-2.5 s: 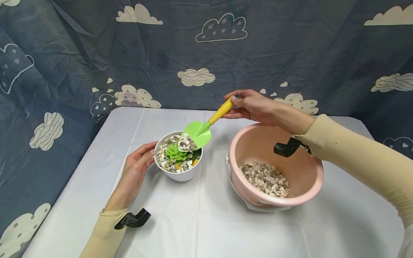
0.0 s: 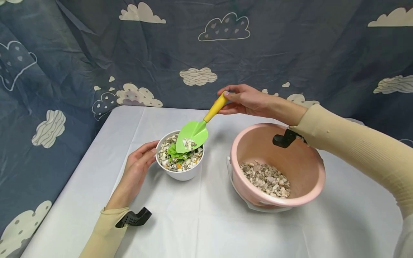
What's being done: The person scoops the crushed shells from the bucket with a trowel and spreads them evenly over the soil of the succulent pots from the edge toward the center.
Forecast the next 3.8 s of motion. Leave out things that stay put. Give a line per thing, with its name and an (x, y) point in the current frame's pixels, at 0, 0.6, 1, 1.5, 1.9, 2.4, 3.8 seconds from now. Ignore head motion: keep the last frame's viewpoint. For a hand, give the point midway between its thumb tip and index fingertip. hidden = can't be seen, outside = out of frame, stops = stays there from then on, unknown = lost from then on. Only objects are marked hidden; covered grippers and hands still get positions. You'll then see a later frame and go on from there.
green trowel with yellow handle: (201, 124) (203, 119) (202, 117) (202, 113) (213, 109) (237, 103) (276, 154)
right hand: (226, 95) (229, 89) (230, 87) (231, 82) (244, 77) (272, 69) (299, 117)

